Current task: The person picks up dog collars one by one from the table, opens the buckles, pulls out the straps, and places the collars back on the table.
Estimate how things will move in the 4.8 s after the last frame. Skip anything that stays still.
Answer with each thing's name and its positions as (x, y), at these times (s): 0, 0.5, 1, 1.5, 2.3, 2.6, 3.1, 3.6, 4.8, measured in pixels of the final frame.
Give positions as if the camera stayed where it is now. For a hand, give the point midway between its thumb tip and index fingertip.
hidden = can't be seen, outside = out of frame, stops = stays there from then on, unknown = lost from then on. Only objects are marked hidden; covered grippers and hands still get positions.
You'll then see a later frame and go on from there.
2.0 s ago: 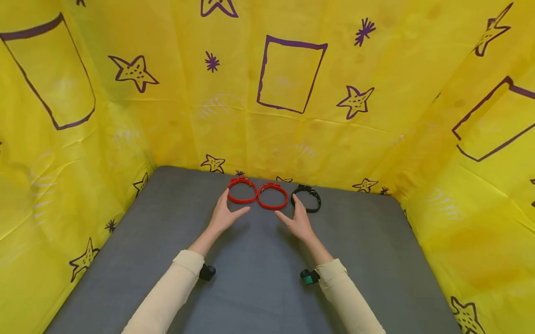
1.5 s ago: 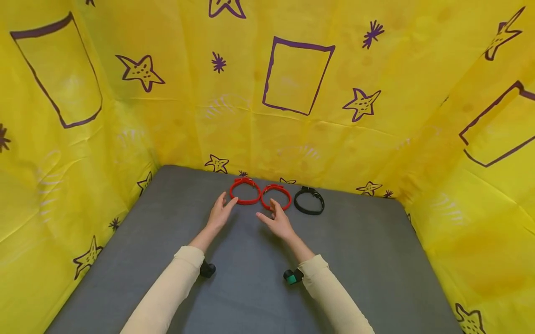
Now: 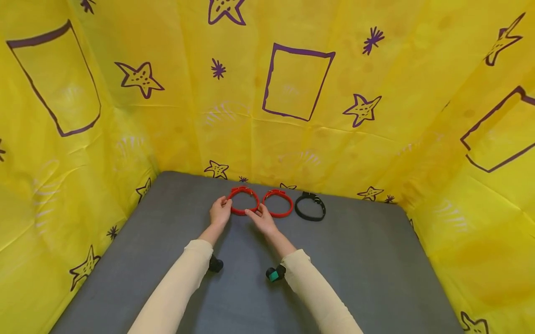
red dog collar: (243, 200) (242, 207) (243, 212) (257, 219) (271, 233) (274, 235) (277, 238) (277, 240) (278, 245)
left hand: (224, 200) (225, 209) (225, 215) (238, 224) (251, 234) (256, 233) (259, 237) (260, 239) (273, 242)
right hand: (250, 207) (253, 213) (257, 218) (271, 224) (285, 235) (288, 237) (290, 241) (290, 233) (280, 244)

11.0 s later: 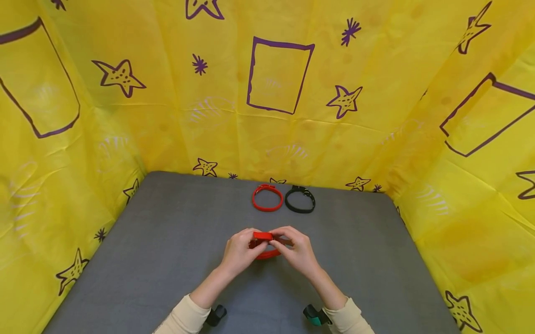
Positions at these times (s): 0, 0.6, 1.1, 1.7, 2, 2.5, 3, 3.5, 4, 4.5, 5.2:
red dog collar: (267, 245) (266, 249) (267, 246) (267, 247) (268, 247) (267, 245) (268, 246) (268, 248) (268, 250) (270, 249) (270, 256)
left hand: (263, 243) (261, 243) (259, 239) (257, 238) (257, 237) (251, 233) (251, 234) (256, 234) (256, 236) (252, 233) (241, 228)
right hand: (267, 242) (268, 242) (269, 242) (270, 242) (271, 242) (275, 239) (276, 240) (276, 239) (276, 241) (280, 239) (292, 232)

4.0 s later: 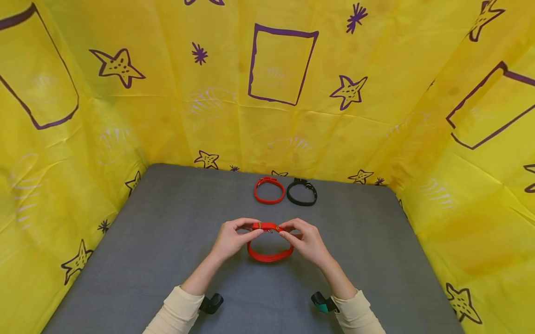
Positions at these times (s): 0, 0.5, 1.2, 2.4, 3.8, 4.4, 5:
red dog collar: (270, 243) (272, 242) (271, 250) (274, 234) (276, 218) stops
left hand: (257, 229) (253, 227) (243, 222) (226, 212) (224, 203) stops
right hand: (278, 234) (282, 232) (294, 225) (314, 217) stops

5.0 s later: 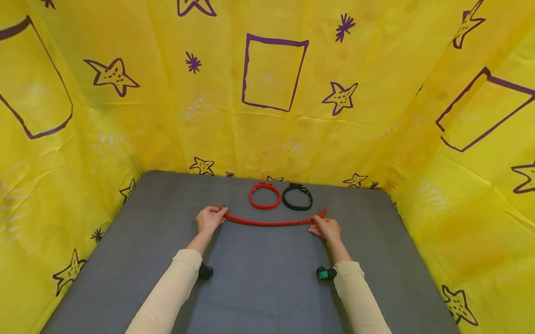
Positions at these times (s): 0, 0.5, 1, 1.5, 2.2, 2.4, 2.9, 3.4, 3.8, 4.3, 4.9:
left hand: (219, 211) (219, 211) (218, 207) (229, 203) (243, 197) (248, 197) (249, 195) (249, 195) (249, 196) (249, 198) (246, 206)
right hand: (312, 221) (311, 222) (311, 220) (301, 211) (283, 203) (281, 203) (276, 202) (276, 202) (276, 201) (277, 203) (276, 208)

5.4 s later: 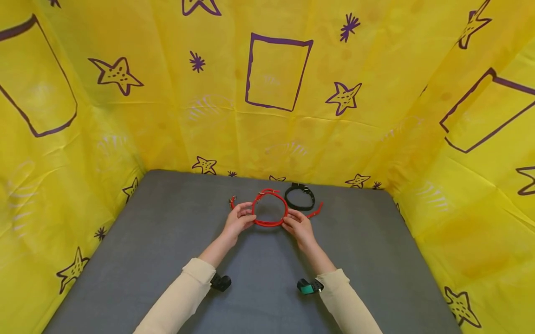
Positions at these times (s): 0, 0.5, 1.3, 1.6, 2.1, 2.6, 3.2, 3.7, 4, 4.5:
red dog collar: (270, 208) (271, 212) (270, 221) (269, 224) (270, 227) (270, 229) (269, 230) (270, 230) (269, 229) (269, 224)
left hand: (251, 211) (251, 214) (251, 221) (250, 224) (251, 225) (256, 223) (256, 224) (257, 226) (260, 226) (266, 230)
right hand: (282, 215) (283, 219) (283, 216) (282, 220) (282, 224) (282, 225) (281, 226) (282, 223) (282, 220) (274, 221)

